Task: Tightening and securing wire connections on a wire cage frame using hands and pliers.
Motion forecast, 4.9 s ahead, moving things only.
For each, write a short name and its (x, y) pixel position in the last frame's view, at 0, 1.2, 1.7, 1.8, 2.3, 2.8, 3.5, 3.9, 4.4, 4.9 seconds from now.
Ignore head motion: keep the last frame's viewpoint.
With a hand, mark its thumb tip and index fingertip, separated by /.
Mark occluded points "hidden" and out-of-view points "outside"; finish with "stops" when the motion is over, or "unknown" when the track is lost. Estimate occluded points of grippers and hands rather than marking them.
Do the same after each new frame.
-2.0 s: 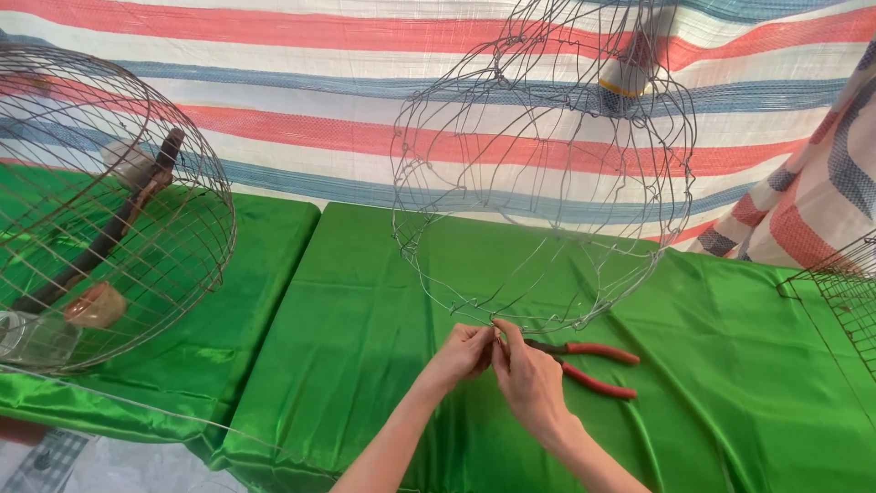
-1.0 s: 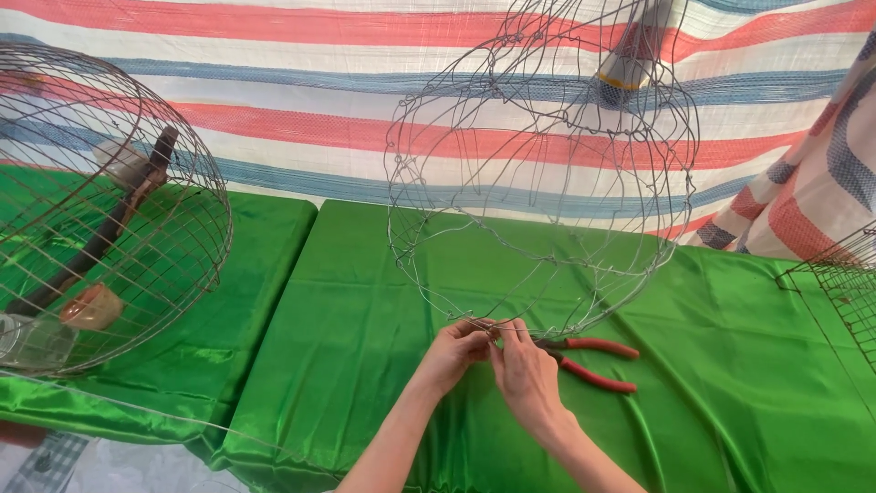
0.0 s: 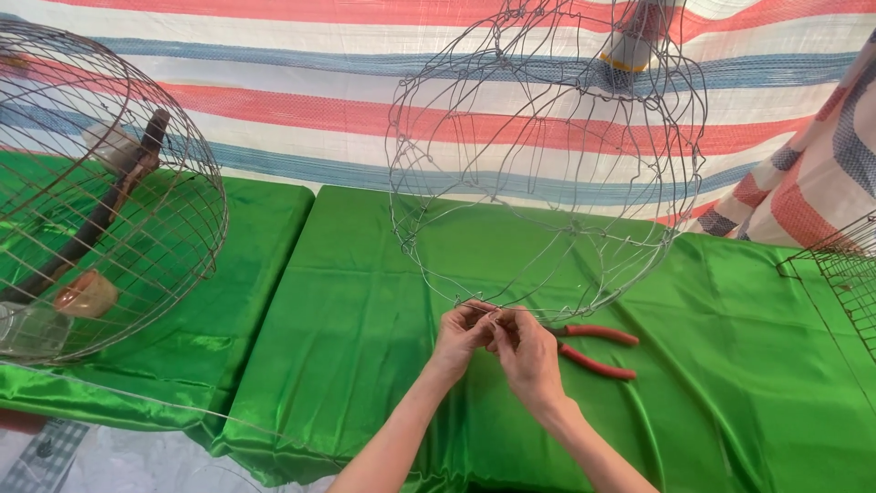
right hand: (494, 329)/(493, 325) (498, 339)/(491, 309) (498, 333)/(495, 309) (497, 332)/(494, 311) (495, 326)/(495, 312) (495, 329)/(494, 294) (494, 317)/(479, 295) (488, 326)/(488, 297) (495, 337)/(491, 323) (513, 339)/(492, 323)

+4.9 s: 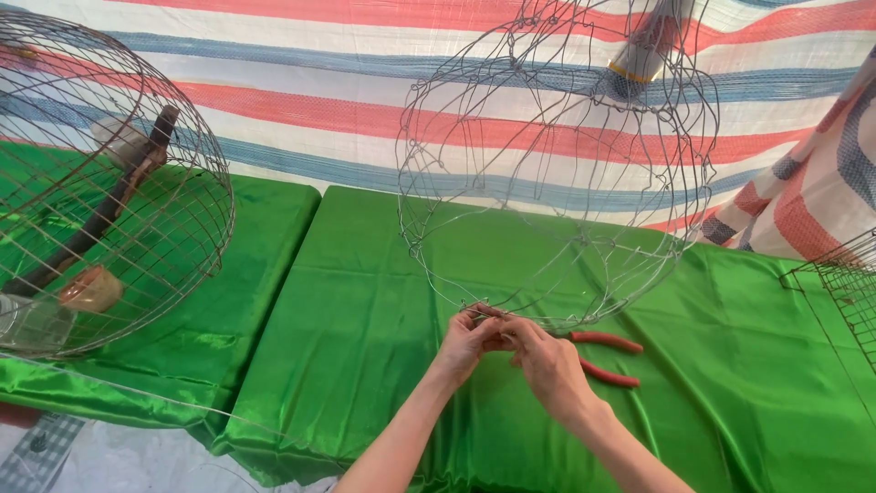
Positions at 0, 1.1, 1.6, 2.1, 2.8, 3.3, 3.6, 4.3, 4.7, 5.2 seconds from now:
left hand: (505, 321)/(505, 320) (510, 330)/(508, 315) (515, 339)/(495, 346) (505, 331)/(499, 306) (515, 332)/(510, 317) (510, 332)/(507, 324) (506, 326)/(506, 322) (504, 327)/(504, 320) stops
right hand: (520, 344)/(500, 328) (512, 327)/(507, 315) (511, 328)/(510, 316) (511, 332)/(509, 327) (517, 332)/(513, 322) (515, 343)/(513, 331) (516, 340)/(513, 337) (519, 331)/(510, 332) (511, 341)/(505, 307) (506, 337)/(504, 313)

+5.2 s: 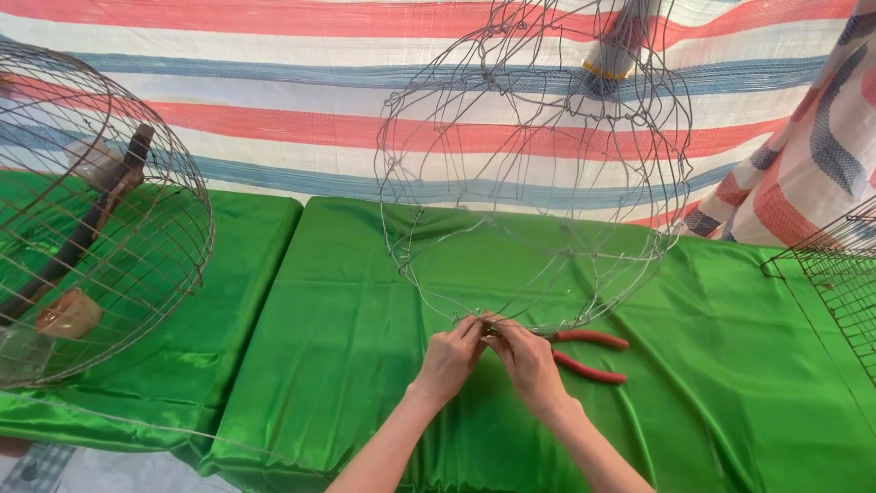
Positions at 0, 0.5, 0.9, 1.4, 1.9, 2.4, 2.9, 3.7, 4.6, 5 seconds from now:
left hand: (486, 337)/(486, 322) (490, 335)/(490, 325) (492, 336)/(490, 330) (483, 338)/(488, 328) (487, 337)/(492, 331) (488, 339)/(492, 326) (492, 348)/(504, 325) (479, 326)/(485, 325) (506, 285)/(511, 287) (505, 288)/(512, 287)
right hand: (488, 341)/(485, 317) (487, 336)/(487, 321) (489, 336)/(490, 322) (491, 341)/(486, 312) (493, 341)/(489, 318) (493, 342)/(491, 314) (565, 338)/(573, 308) (568, 301)/(564, 293) (523, 276)/(577, 243) (526, 281)/(570, 252)

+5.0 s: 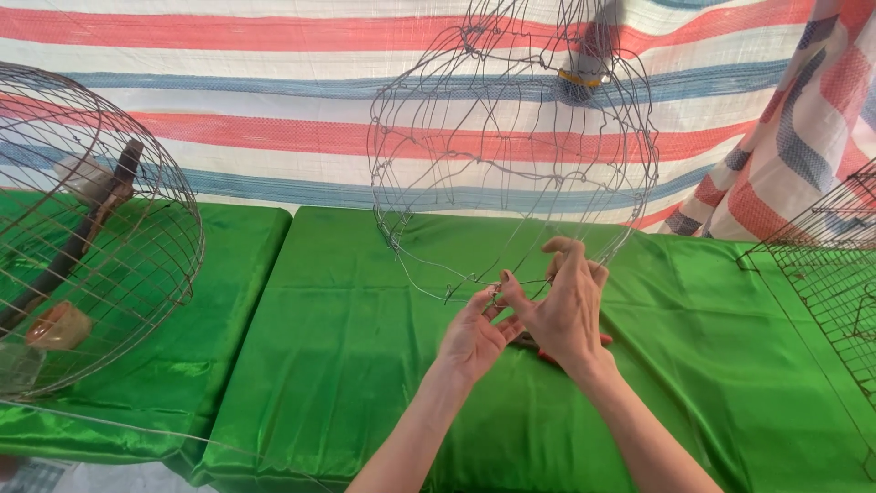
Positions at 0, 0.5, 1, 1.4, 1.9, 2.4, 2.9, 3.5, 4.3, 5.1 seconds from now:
left hand: (488, 288)/(496, 287) (491, 268)/(489, 246) (541, 206)/(527, 174) (521, 213)/(522, 184) (549, 213)/(513, 220) (537, 204)/(487, 189) (524, 201)/(489, 210) (529, 204)/(440, 137) (487, 209)/(485, 193) (486, 218)/(488, 209)
right hand: (506, 279)/(548, 250) (500, 282)/(539, 254) (501, 302)/(529, 268) (484, 295)/(528, 271) (488, 301)/(524, 276) (487, 298)/(526, 277) (489, 303)/(524, 280) (484, 298)/(523, 279) (490, 298)/(526, 271) (537, 224)/(518, 220)

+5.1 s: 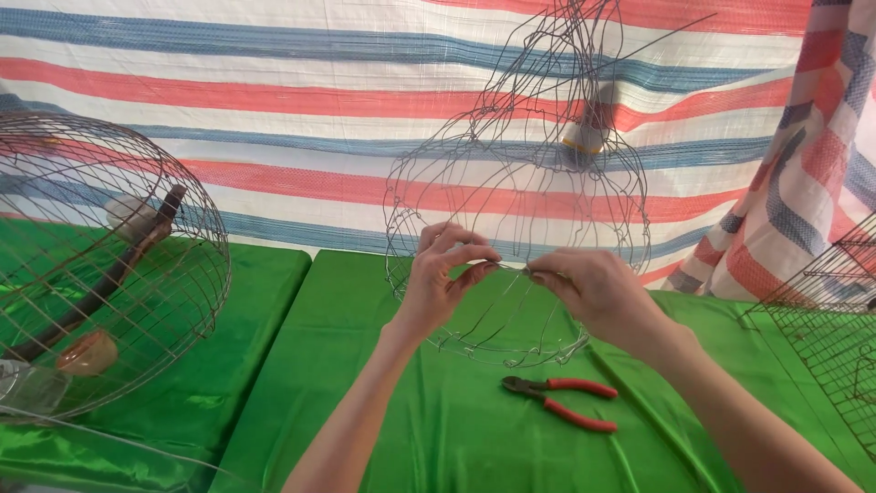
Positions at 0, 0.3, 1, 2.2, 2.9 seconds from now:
left hand: (496, 267)/(499, 258) (497, 262)/(498, 256) (454, 287)/(460, 264) (463, 342)/(482, 348) (463, 327)/(480, 339)
right hand: (542, 274)/(525, 270) (542, 269)/(528, 271) (549, 257)/(540, 261) (575, 258)/(593, 224) (552, 261)/(574, 211)

